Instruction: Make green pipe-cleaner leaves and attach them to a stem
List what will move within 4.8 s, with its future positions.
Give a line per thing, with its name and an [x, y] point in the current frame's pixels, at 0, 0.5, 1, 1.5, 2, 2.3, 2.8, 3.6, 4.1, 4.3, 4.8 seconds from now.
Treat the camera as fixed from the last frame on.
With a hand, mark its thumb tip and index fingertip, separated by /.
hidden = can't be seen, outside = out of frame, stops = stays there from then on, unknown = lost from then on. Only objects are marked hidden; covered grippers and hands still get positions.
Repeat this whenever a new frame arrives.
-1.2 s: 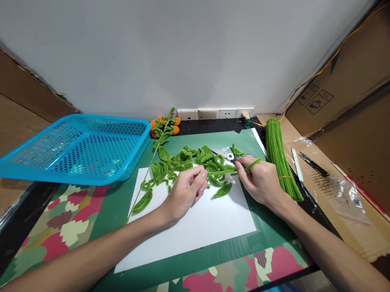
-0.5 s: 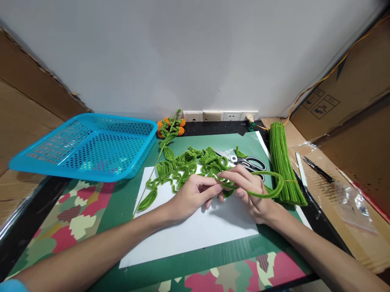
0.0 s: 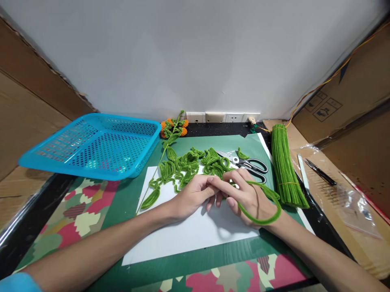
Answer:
green pipe cleaner: [256, 221] [253, 214] [252, 191] [245, 159] [242, 162] [244, 167] [241, 169] [237, 170] stops
left hand: [226, 185]/[222, 201] [226, 186]/[222, 201] [221, 177]/[210, 195] [221, 176]/[217, 190] [217, 170]/[213, 186] [221, 174]/[215, 190] [221, 175]/[214, 192] [217, 174]/[211, 190] [217, 173]/[213, 191] [217, 172]/[206, 189] [217, 172]/[206, 189]
right hand: [228, 199]/[208, 178] [228, 192]/[213, 173] [234, 181]/[231, 178] [252, 175]/[250, 143] [232, 182]/[230, 158] [227, 196]/[226, 167] [242, 168]/[242, 160] [255, 154]/[243, 160] [254, 155]/[247, 160] [253, 155]/[248, 160] [256, 153]/[246, 159]

